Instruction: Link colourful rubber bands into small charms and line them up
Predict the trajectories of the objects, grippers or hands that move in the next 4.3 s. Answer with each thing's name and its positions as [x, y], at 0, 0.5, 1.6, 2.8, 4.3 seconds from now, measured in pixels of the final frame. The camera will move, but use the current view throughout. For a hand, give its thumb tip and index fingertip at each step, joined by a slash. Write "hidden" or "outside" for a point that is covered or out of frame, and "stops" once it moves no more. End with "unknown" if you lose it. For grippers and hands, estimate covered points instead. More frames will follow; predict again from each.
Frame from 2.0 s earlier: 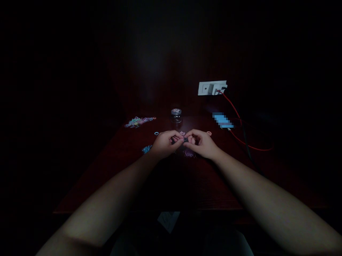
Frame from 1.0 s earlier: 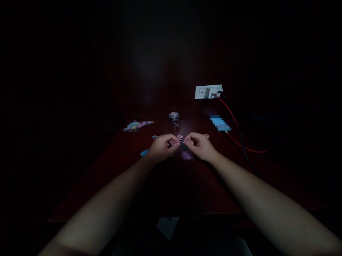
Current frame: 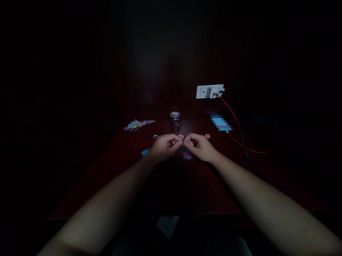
purple rubber band: [183, 143] [183, 142] [183, 144] [184, 151] hidden
left hand: [182, 143]/[182, 143] [180, 143]/[180, 143] [181, 144]/[181, 144] [182, 152]/[182, 152] [150, 132]/[149, 136]
right hand: [183, 146]/[185, 146] [185, 145]/[186, 146] [185, 146]/[186, 146] [189, 140]/[189, 142] [190, 139]/[191, 139]

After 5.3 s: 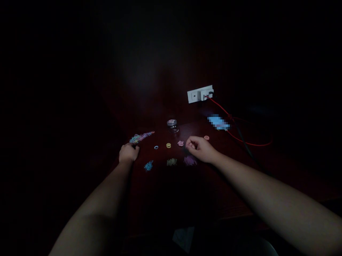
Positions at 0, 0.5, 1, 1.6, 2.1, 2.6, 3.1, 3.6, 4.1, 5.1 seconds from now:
blue rubber band: hidden hidden hidden [136, 144] [184, 146] [183, 148] [184, 148] [183, 147] [184, 149] [185, 150]

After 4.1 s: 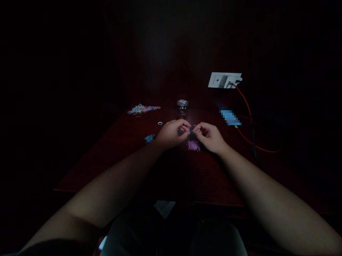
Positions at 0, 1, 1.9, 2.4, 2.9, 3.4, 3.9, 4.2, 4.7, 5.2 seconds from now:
left hand: [188, 133]/[191, 128] [191, 134]/[191, 132] [188, 135]/[189, 135] stops

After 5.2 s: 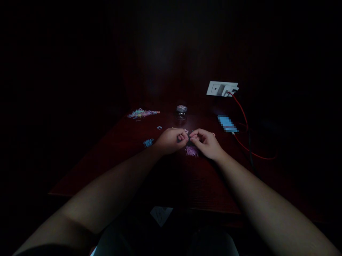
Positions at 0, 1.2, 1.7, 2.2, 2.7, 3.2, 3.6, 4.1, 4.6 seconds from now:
blue rubber band: [189, 138] [189, 139] [189, 139] [183, 135] [145, 140] [145, 141] hidden hidden hidden
left hand: [187, 140]/[187, 140] [186, 139]/[187, 139] [187, 139]/[187, 139] [181, 135]/[182, 135] [142, 139]/[143, 140] [144, 143]/[145, 139] [154, 142]/[150, 136] [153, 137]/[151, 135] [138, 121]/[136, 121]
right hand: [190, 139]/[190, 137] [189, 142]/[190, 141] [190, 141]/[189, 142] [190, 140]/[191, 141] [191, 138]/[191, 139] [193, 137]/[192, 139] [192, 137]/[192, 139] [192, 138]/[192, 140] [206, 129]/[206, 130]

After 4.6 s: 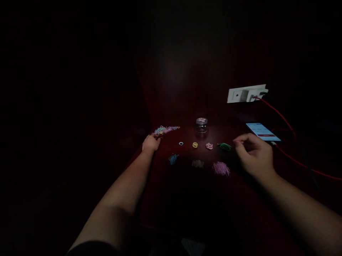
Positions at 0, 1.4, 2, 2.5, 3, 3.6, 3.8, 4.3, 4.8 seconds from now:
pink rubber band: hidden [213, 149] [215, 151] [217, 152] [220, 156] stops
left hand: [161, 138]/[158, 138] [213, 149]/[210, 152] [212, 148]/[211, 152] [214, 154]/[214, 153] [215, 155]/[215, 155] stops
right hand: [235, 143]/[235, 145] [218, 155]/[215, 151] [219, 153]/[219, 154] [219, 154]/[221, 155] [223, 151]/[227, 153] [218, 156]/[220, 155] [217, 156]/[220, 156] stops

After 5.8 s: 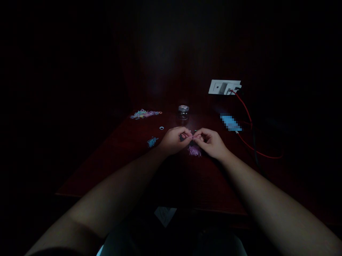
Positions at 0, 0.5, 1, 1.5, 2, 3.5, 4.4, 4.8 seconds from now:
pink rubber band: [193, 137] [193, 137] [193, 136] [193, 137] [193, 138] [194, 139] [194, 141] [198, 144]
right hand: [193, 139]/[194, 139] [194, 137]/[195, 137] [195, 134]/[196, 136] [195, 136]/[195, 138] [193, 140]/[194, 141] [195, 136]/[197, 139] [195, 140]/[197, 142] [197, 145]/[197, 146]

